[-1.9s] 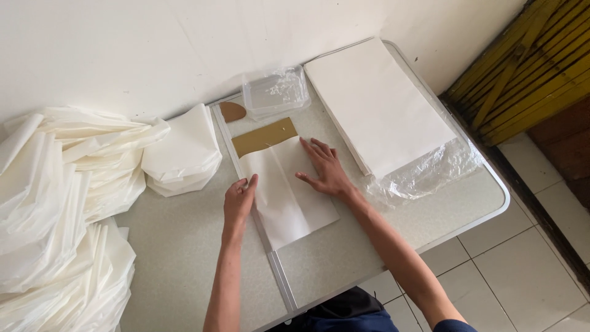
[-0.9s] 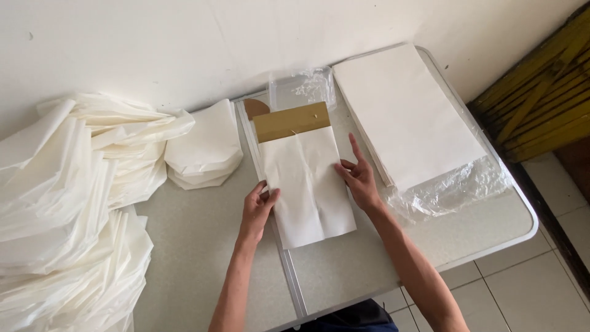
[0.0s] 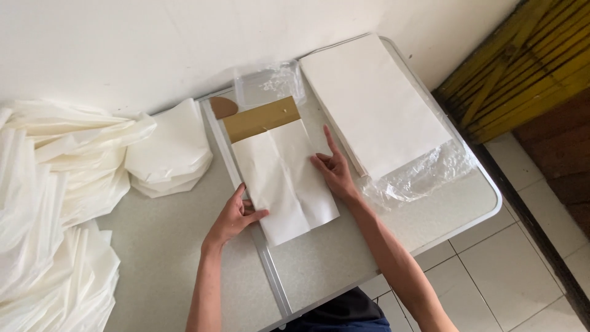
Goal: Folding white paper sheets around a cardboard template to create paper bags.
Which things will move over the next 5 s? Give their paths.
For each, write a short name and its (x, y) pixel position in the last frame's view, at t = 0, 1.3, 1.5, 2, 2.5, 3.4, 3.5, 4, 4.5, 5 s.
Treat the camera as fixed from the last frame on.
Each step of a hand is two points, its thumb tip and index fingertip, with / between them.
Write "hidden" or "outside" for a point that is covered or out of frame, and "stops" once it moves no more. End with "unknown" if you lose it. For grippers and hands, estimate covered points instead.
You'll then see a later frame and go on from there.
white paper sheet (bag): (285, 182) (286, 186) (286, 186) (282, 187) (280, 178) (281, 174) (281, 174) (272, 179) (277, 176) (280, 176)
left hand: (270, 213)/(254, 179) (273, 197)/(263, 169) (274, 198)/(262, 168) (270, 196)/(269, 174) (273, 199)/(270, 173) (263, 195)/(270, 179) (263, 195)/(270, 179) (257, 189)/(261, 196) (263, 193)/(259, 198) (269, 208)/(265, 200)
right hand: (316, 160)/(327, 129) (307, 163)/(314, 132) (308, 165)/(312, 134) (305, 175)/(306, 139) (289, 237)/(259, 199) (298, 218)/(262, 200) (298, 215)/(264, 200) (289, 188)/(271, 161) (288, 203)/(266, 197) (288, 208)/(267, 213)

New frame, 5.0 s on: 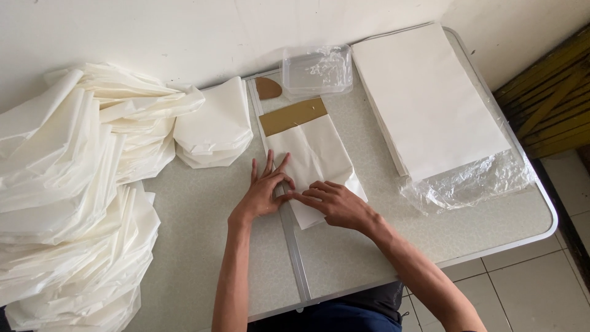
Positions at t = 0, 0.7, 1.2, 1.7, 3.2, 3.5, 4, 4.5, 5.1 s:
white paper sheet (bag): (313, 167) (306, 166) (308, 164) (307, 163) (311, 160) stops
left hand: (297, 197)/(294, 189) (291, 179)/(293, 183) (303, 190)/(297, 177) (304, 187)/(297, 177) (317, 161)/(317, 156) (320, 158)/(320, 157) (317, 154)/(320, 150) (325, 195)/(332, 168) (320, 183)/(324, 189)
right hand: (317, 200)/(296, 201) (318, 178)/(308, 149) (323, 176)/(337, 133) (320, 178)/(325, 137) (332, 161)/(326, 146) (337, 162)/(326, 147) (344, 174)/(335, 153) (346, 187)/(333, 151) (363, 188)/(331, 160)

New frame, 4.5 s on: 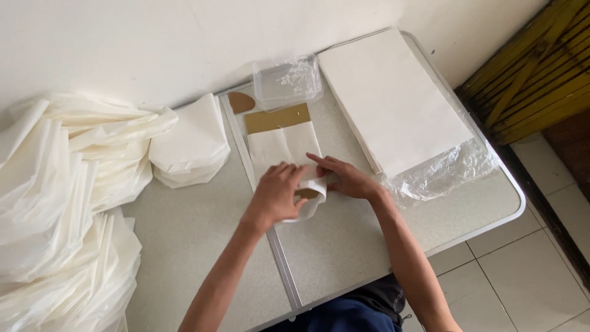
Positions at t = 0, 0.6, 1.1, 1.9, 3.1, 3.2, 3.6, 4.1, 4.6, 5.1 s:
white paper sheet (bag): (289, 162) (291, 166) (291, 168) (290, 168) (294, 171) (295, 171) (294, 176) (292, 176) stops
brown cardboard template: (277, 119) (277, 119) (277, 119) (277, 119) (286, 119) (289, 117) (276, 129) stops
left hand: (305, 200)/(309, 173) (302, 189)/(306, 194) (305, 192)/(308, 198) (298, 177)/(302, 172) (308, 169)/(308, 173) (306, 168)/(307, 170) (303, 157)/(297, 154) (280, 191)/(282, 175) (284, 196)/(292, 179) (284, 194)/(307, 171)
right hand: (326, 190)/(309, 156) (343, 189)/(309, 165) (346, 169)/(321, 143) (328, 187)/(321, 152) (320, 183)/(316, 156) (320, 182)/(315, 157) (323, 181)/(315, 159) (317, 181)/(309, 160) (313, 175)/(307, 153) (314, 172)/(312, 149)

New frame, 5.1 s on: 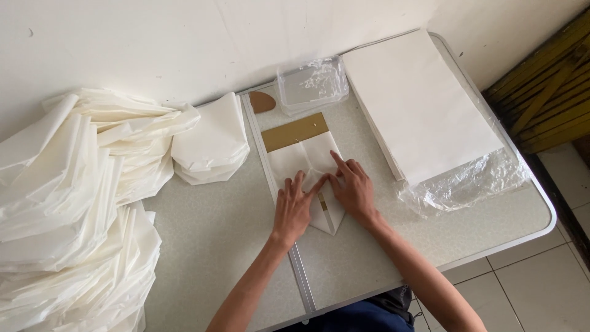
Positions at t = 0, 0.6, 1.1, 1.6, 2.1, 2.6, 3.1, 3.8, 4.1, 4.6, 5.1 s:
left hand: (301, 197)/(326, 175) (314, 189)/(323, 170) (316, 192)/(311, 161) (301, 199)/(292, 177) (307, 207)/(291, 167) (304, 207)/(309, 205) (316, 214)/(311, 194) (338, 243)/(309, 193) (307, 212)/(309, 190) (310, 209)/(307, 195) (305, 187)/(302, 176)
right hand: (333, 176)/(332, 154) (331, 176)/(339, 148) (309, 164)/(335, 132) (313, 164)/(334, 136) (291, 192)/(315, 137) (313, 158)/(323, 123) (350, 192)/(342, 170) (331, 236)/(327, 184) (341, 217)/(330, 193) (338, 206)/(326, 195) (323, 177)/(320, 149)

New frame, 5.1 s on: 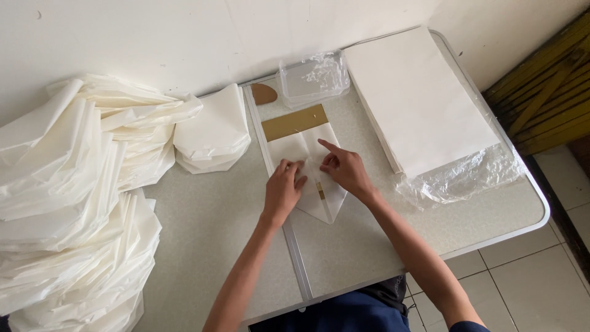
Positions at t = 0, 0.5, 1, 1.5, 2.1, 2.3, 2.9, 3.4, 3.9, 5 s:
white paper sheet (bag): (311, 171) (310, 170) (309, 169) (306, 166) (305, 160) (305, 160) (309, 164) stops
left hand: (305, 177)/(302, 166) (314, 162)/(312, 156) (301, 168)/(298, 165) (330, 196)/(322, 178) (339, 203)/(319, 179) (328, 198)/(317, 178) (300, 191)/(301, 177) (302, 193)/(313, 174) (305, 195)/(318, 178) (328, 219)/(324, 184)
right hand: (323, 168)/(320, 141) (321, 166)/(321, 142) (314, 158)/(309, 136) (314, 157)/(308, 140) (318, 176)/(305, 161) (320, 179)/(305, 162) (328, 163)/(321, 142) (325, 170)/(323, 142) (326, 168)/(324, 145) (327, 215)/(321, 200)

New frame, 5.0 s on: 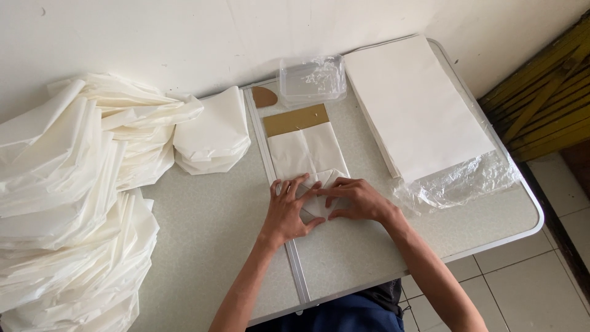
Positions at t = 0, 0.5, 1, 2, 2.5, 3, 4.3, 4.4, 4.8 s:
left hand: (326, 222)/(323, 187) (313, 198)/(321, 184) (307, 193)/(318, 181) (306, 193)/(318, 181) (314, 193)/(311, 182) (311, 190)/(309, 188) (313, 183)/(310, 175) (314, 183)/(311, 175) (312, 188)/(310, 175)
right hand: (326, 218)/(320, 203) (327, 220)/(322, 208) (326, 211)/(313, 208) (327, 202)/(320, 175) (322, 183)/(314, 161) (323, 179)/(317, 159) (313, 192)/(322, 159) (315, 192)/(322, 155) (328, 189)/(328, 153)

